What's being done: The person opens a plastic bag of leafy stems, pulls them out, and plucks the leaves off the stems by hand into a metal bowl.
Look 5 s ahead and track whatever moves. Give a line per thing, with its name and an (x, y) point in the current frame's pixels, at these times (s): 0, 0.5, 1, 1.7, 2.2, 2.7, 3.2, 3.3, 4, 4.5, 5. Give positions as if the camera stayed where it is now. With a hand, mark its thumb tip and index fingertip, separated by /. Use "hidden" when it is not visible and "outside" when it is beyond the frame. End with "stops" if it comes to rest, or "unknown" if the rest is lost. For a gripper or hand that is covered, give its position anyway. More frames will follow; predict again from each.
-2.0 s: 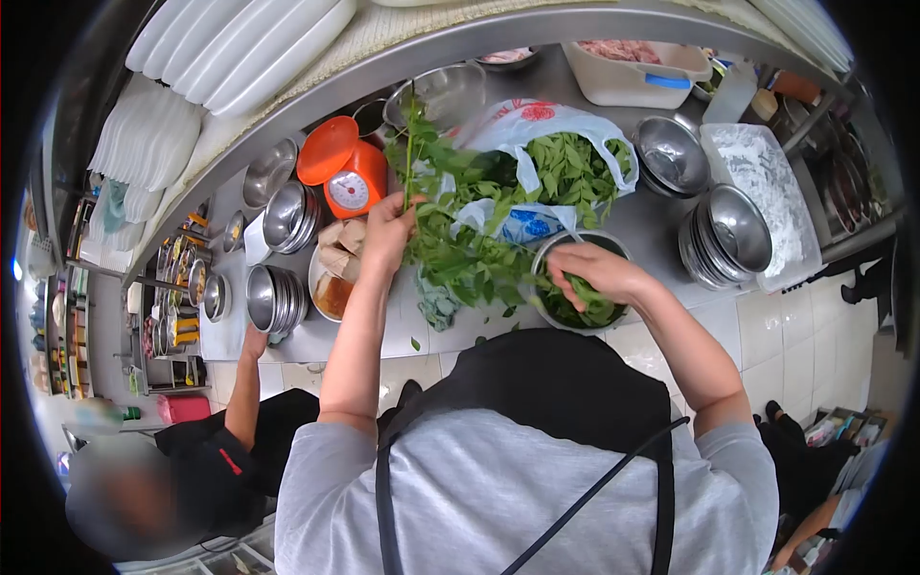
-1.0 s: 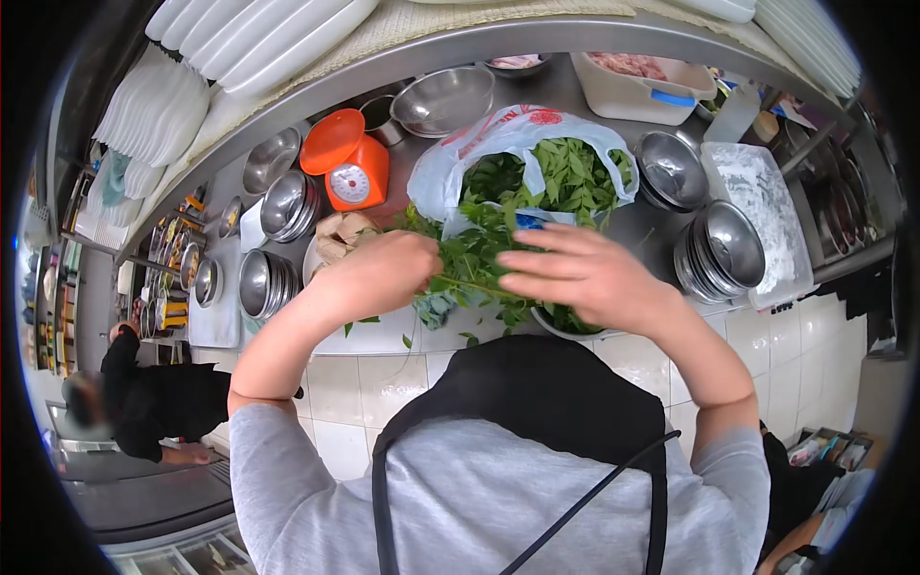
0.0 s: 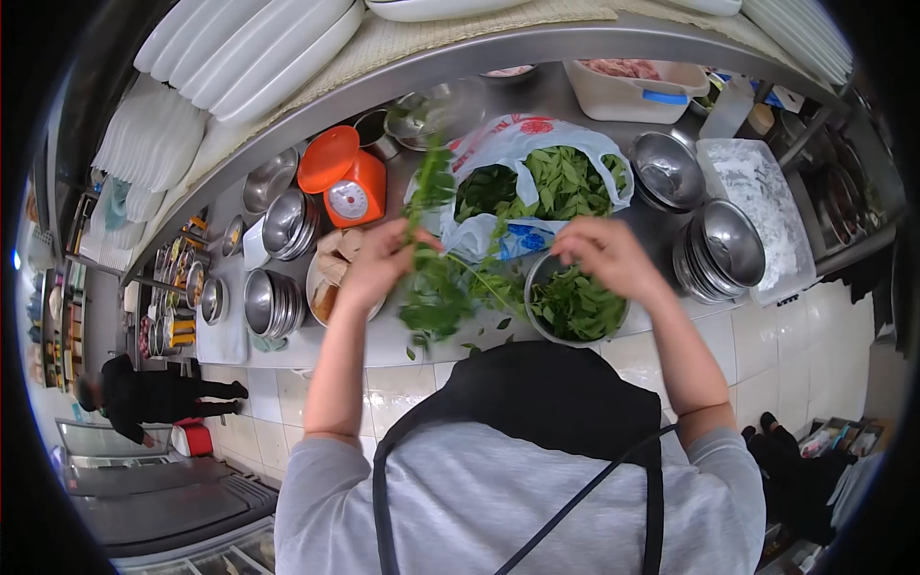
long green leafy stem: (428, 230) (464, 223) (469, 209) (439, 205) (464, 205) (467, 206) (468, 222) (483, 231) (412, 211) (383, 203) (427, 208)
left hand: (420, 248)/(432, 241) (471, 249)/(477, 247) (469, 252)/(472, 250) (444, 227)/(445, 228) (454, 233)/(446, 238) (440, 238)/(433, 238) (458, 255)/(454, 254) (475, 266)/(471, 265) (397, 237)/(395, 236) (377, 226)/(377, 226) (425, 226)/(429, 224)
right hand: (565, 242)/(562, 253) (496, 250)/(497, 253) (488, 254)/(495, 264) (541, 262)/(531, 260) (486, 245)/(487, 234) (486, 250)/(495, 251) (526, 275)/(529, 280) (517, 282)/(516, 281) (557, 271)/(569, 285) (563, 291)/(559, 272) (475, 256)/(479, 251)

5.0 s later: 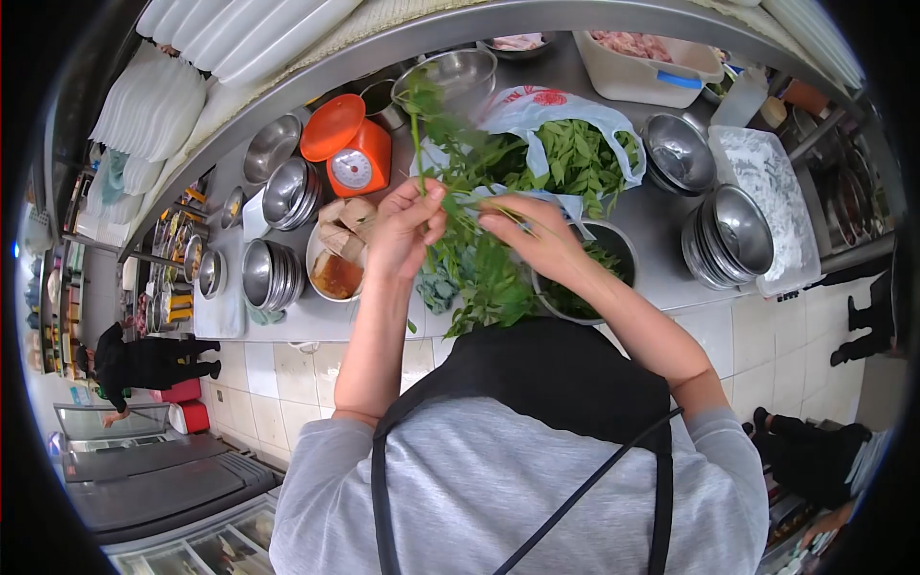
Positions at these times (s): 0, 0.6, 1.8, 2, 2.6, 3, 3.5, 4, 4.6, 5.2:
long green leafy stem: (438, 170) (394, 162) (487, 206) (481, 206) (353, 180) (398, 191) (389, 205) stops
small sprig of green leaves: hidden hidden hidden (531, 209) (571, 227) (574, 241) (566, 222) (558, 233) (560, 252) (563, 283)
left hand: (436, 189)/(439, 188) (380, 179)/(383, 179) (457, 251)/(460, 257) (423, 244)/(431, 250) (342, 218)/(345, 225) (406, 219)/(403, 215) (553, 232)/(541, 238) (557, 228)/(553, 238) (532, 198)/(534, 196) (392, 167)/(398, 168)
right hand: (487, 222)/(490, 217) (511, 234)/(525, 255) (477, 214)/(468, 212) (478, 224)/(490, 252) (559, 153)/(544, 186) (557, 174)/(551, 191) (565, 141)/(554, 153) (559, 176)/(542, 187) (537, 198)/(540, 226) (544, 244)/(552, 269)

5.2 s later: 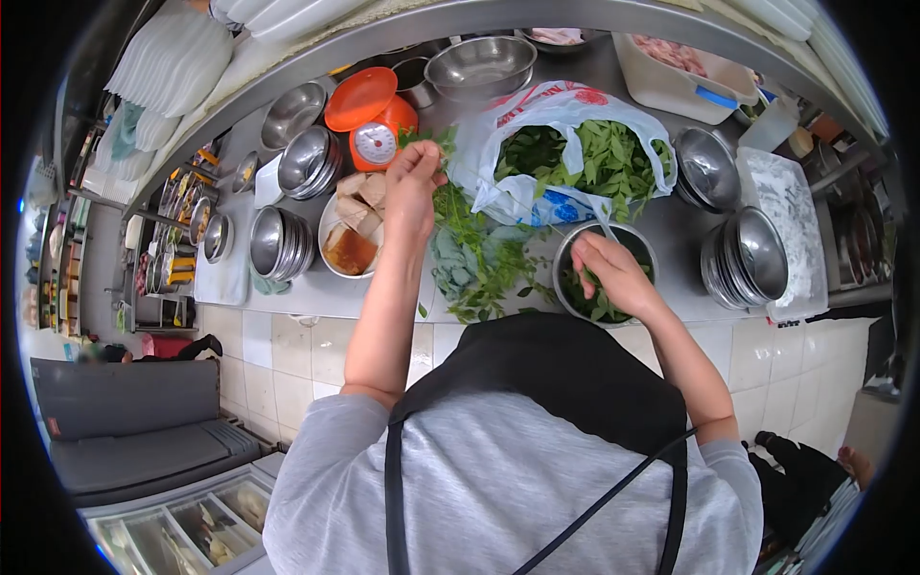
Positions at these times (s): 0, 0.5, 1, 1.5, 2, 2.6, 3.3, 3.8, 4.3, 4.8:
long green leafy stem: (448, 198) (448, 198) (410, 173) (409, 175) (444, 152) (484, 153) (507, 164) (462, 167) (511, 171) (462, 162)
left hand: (429, 145)/(435, 146) (395, 157)/(395, 155) (397, 155)/(388, 151) (387, 155)/(384, 149) (470, 186)/(473, 179) (486, 181)/(487, 174) (490, 182)/(491, 171) (433, 139)/(431, 141) (499, 180)/(496, 183) (422, 146)/(425, 152)
right hand: (579, 243)/(582, 269) (598, 272)/(612, 270) (605, 275)/(604, 273) (609, 269)/(609, 258) (520, 205)/(512, 178) (514, 183)/(519, 180) (529, 192)/(527, 193) (542, 199)/(549, 206) (515, 180)/(522, 182) (580, 208)/(585, 221)

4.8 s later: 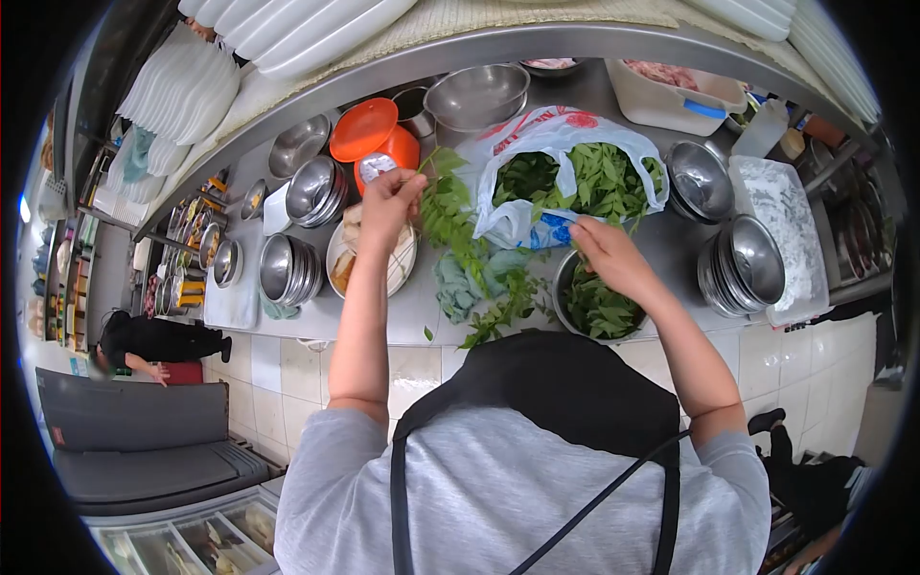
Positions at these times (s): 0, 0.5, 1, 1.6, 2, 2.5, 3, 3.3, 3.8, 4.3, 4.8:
long green leafy stem: (446, 201) (488, 223) (481, 221) (508, 220) (478, 217) (465, 211) (505, 218) (480, 217) (461, 212) (501, 246) (405, 228)
left hand: (422, 177)/(425, 182) (477, 196)/(478, 202) (458, 177)/(463, 186) (505, 204)/(507, 205) (462, 181)/(465, 185) (433, 172)/(439, 180) (505, 195)/(507, 202) (481, 189)/(485, 195) (441, 185)/(446, 191) (489, 242)/(491, 250) (375, 178)/(383, 184)
right hand: (572, 230)/(577, 242) (492, 203)/(494, 188) (525, 213)/(531, 228) (515, 212)/(526, 222) (548, 237)/(555, 250) (549, 211)/(549, 221) (519, 194)/(514, 212) (523, 219)/(529, 240) (581, 221)/(574, 220) (536, 258)/(549, 258) (592, 269)/(602, 278)

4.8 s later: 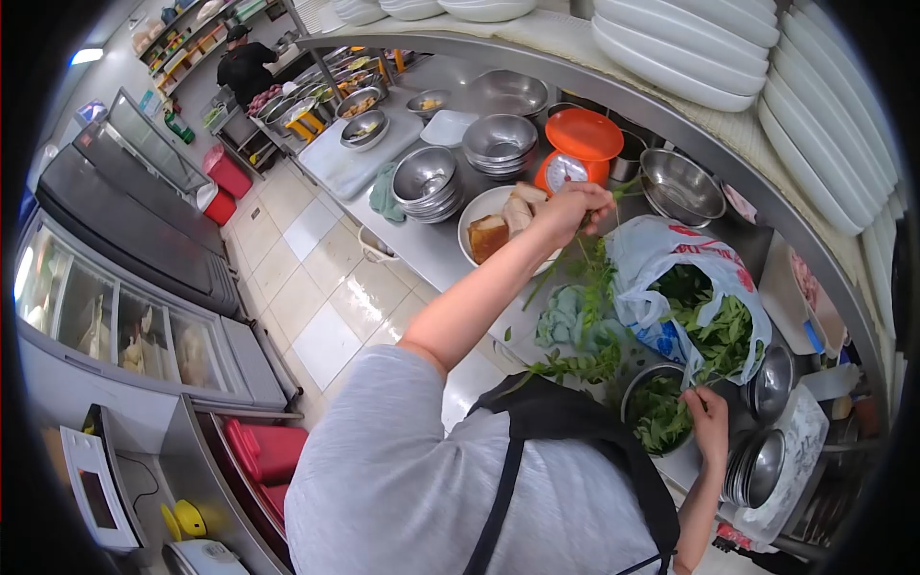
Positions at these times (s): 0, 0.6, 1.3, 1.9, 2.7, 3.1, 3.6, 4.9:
long green leafy stem: (592, 252) (600, 302) stops
bushy bunch of leafy stems: (722, 336) (722, 336) (722, 336) (722, 336) (722, 336) (712, 315) (717, 320) (687, 337)
left hand: (608, 196)/(609, 206) (685, 364)/(690, 359) (683, 341)/(681, 339) (592, 227)/(595, 222) (672, 284)/(676, 277) (682, 258)/(693, 249) (730, 263)/(732, 245) (697, 278)/(707, 274)
right hand: (689, 393)/(687, 404) (686, 373)/(685, 383) (684, 379)/(689, 389) (665, 398)/(669, 404) (682, 378)/(684, 361) (731, 291)/(741, 271) (746, 307)/(748, 288) (723, 302)/(724, 295)

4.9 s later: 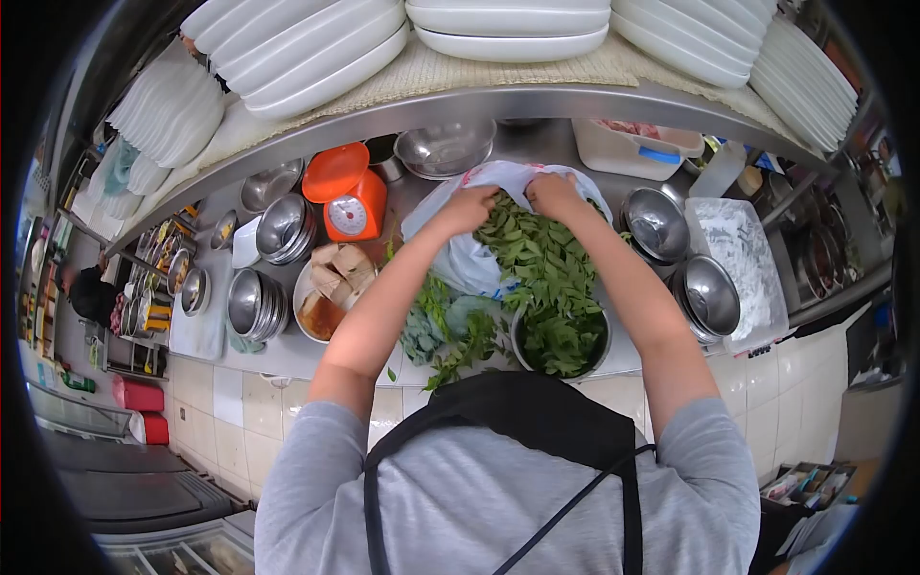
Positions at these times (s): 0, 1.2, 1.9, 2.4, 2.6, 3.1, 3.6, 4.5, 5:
pale blue plastic bag with red print: (496, 230) (497, 229) (532, 249) stops
bushy bunch of leafy stems: (539, 256) (521, 256) (509, 215) (538, 226) (545, 227) (543, 228) (537, 226) (541, 244) (547, 249)
left hand: (492, 210)/(502, 197) (441, 230)/(442, 218) (411, 203)/(412, 200) (452, 220)/(449, 213) (460, 219)/(458, 212) (457, 211)/(454, 206) (442, 208)/(440, 202) (508, 203)/(512, 197) (520, 199)/(519, 197)
right hand: (539, 205)/(535, 199) (534, 216)/(537, 202) (566, 227)/(568, 223) (580, 304)/(571, 287) (567, 360)/(553, 352) (565, 334)/(557, 322) (558, 310)/(558, 299) (568, 202)/(566, 198) (541, 205)/(543, 202)

